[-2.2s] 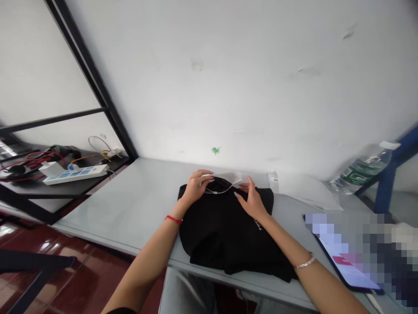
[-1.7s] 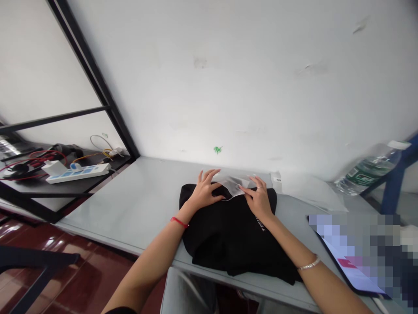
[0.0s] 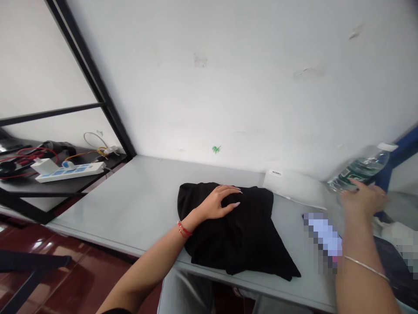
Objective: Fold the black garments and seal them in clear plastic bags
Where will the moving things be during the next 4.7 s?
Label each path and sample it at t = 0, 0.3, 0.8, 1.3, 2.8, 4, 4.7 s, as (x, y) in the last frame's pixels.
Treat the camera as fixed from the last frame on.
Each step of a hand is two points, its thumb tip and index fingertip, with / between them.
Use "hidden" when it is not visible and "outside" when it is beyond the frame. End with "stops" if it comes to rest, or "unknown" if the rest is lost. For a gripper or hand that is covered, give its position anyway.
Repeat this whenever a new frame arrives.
black garment: (230, 220) (230, 218) (230, 214) (227, 214) (232, 204) (227, 212) (228, 196)
left hand: (238, 205)/(243, 194) (235, 199)/(235, 191) (230, 188)/(227, 183) (226, 208)/(230, 179) (195, 177)/(200, 173) (196, 182)/(195, 171) (231, 193)/(228, 178)
right hand: (350, 185)/(347, 172) (276, 188)/(282, 174) (252, 202)/(253, 180) (235, 216)/(232, 193) (278, 180)/(276, 185) (261, 195)/(267, 183) (226, 200)/(226, 180)

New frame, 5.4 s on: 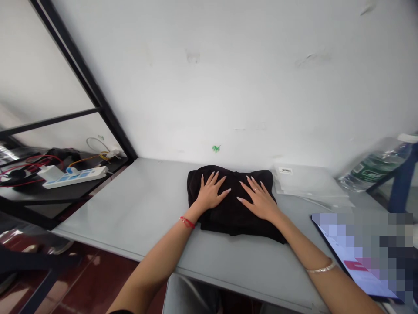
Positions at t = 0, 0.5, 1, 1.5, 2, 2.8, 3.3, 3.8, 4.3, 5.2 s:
black garment: (232, 197) (231, 197) (234, 197) (234, 197) (234, 197) (235, 198) (240, 190) (241, 190) (240, 190) (235, 193)
left hand: (229, 190)/(226, 176) (213, 180)/(205, 169) (232, 196)/(230, 182) unknown

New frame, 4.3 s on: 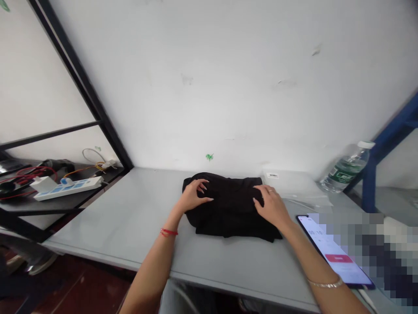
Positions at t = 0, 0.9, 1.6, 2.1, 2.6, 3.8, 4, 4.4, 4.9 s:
black garment: (232, 194) (227, 197) (226, 196) (225, 197) (226, 196) (224, 200) (225, 201) stops
left hand: (209, 198)/(208, 183) (194, 198)/(195, 202) (202, 191)/(201, 185) (217, 201)/(220, 192) (213, 204)/(219, 191) (200, 183)/(204, 180) (197, 184)/(202, 183) (193, 192)/(193, 193) (202, 189)/(197, 190)
right hand: (256, 198)/(254, 188) (235, 217)/(227, 204) (235, 213)/(228, 199) (237, 211)/(228, 203) (236, 213)/(235, 194) (256, 190)/(253, 183) (261, 194)/(256, 192) (268, 205)/(265, 205) (253, 199)/(254, 197)

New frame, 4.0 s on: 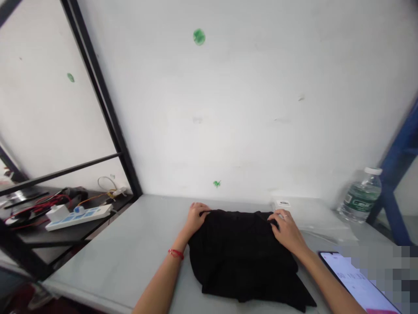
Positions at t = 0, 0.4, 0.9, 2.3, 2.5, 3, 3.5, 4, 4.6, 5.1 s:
black garment: (236, 232) (240, 231) (239, 233) (243, 234) (250, 234) (248, 238) (247, 237) (246, 237) (263, 236) (265, 236)
left hand: (207, 211)/(211, 211) (203, 221)/(203, 222) (212, 218)/(207, 219) (221, 218)/(222, 216) (244, 226)/(246, 225) (247, 250)/(241, 223) (243, 252)/(237, 232) (230, 245)/(220, 233) (270, 247)/(277, 224) (304, 276)/(290, 252)
right hand: (275, 224)/(269, 221) (285, 237)/(281, 237) (268, 229)/(268, 227) (231, 261)/(224, 236) (237, 265)/(229, 242) (252, 257)/(250, 222) (241, 267)/(234, 234) (248, 262)/(242, 235) (284, 224)/(278, 212) (269, 233)/(267, 219)

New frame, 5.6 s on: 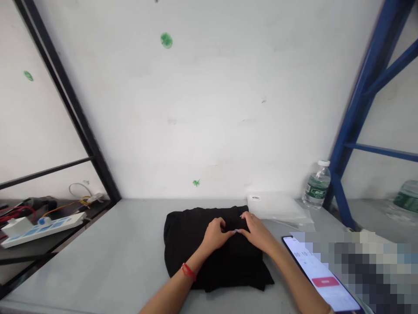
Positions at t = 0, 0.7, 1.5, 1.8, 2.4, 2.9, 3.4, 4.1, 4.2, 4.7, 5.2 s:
black garment: (234, 227) (230, 229) (235, 236) (234, 233) (232, 235) (232, 236) (245, 222) (221, 230) (221, 232) (223, 234) (220, 242)
clear plastic bag with label: (276, 206) (276, 206) (276, 205) (268, 197) (225, 208) (225, 212) (223, 211) (225, 210) (224, 210) stops
left hand: (234, 231)/(226, 229) (219, 219)/(217, 213) (261, 212)/(262, 212) (245, 204)/(248, 207) (210, 224)/(214, 222) (220, 224)/(218, 218) (215, 225)/(217, 220) (209, 223)/(214, 225) (208, 222)/(213, 224) (209, 220)/(212, 222) (212, 217)/(215, 221)
right hand: (242, 228)/(240, 220) (229, 247)/(222, 216) (227, 240)/(217, 225) (229, 241)/(218, 229) (240, 247)/(218, 230) (246, 247)/(220, 232) (257, 229)/(238, 211) (237, 242)/(212, 226) (238, 245)/(213, 227) (228, 242)/(217, 222) (228, 247)/(214, 226)

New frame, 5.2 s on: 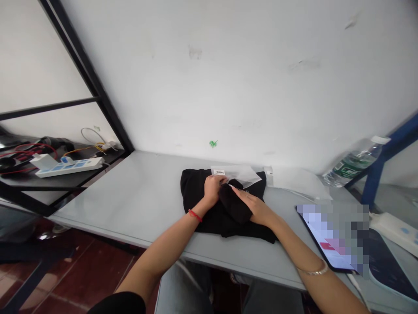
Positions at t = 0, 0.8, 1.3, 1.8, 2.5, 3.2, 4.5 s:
black garment: (235, 201) (238, 193) (236, 194) (238, 188) (237, 184) (239, 184) (237, 180)
left hand: (226, 178)/(228, 182) (230, 180)/(232, 183) (235, 183)/(237, 186) (238, 187)/(241, 189) (235, 187)/(240, 187) (233, 183)/(237, 184) (230, 185)/(236, 180)
right hand: (241, 206)/(232, 187) (245, 202)/(233, 182) (235, 204)/(226, 187) (242, 194)/(237, 187) (243, 194)/(228, 182) (250, 191)/(242, 186) (248, 191)/(240, 185)

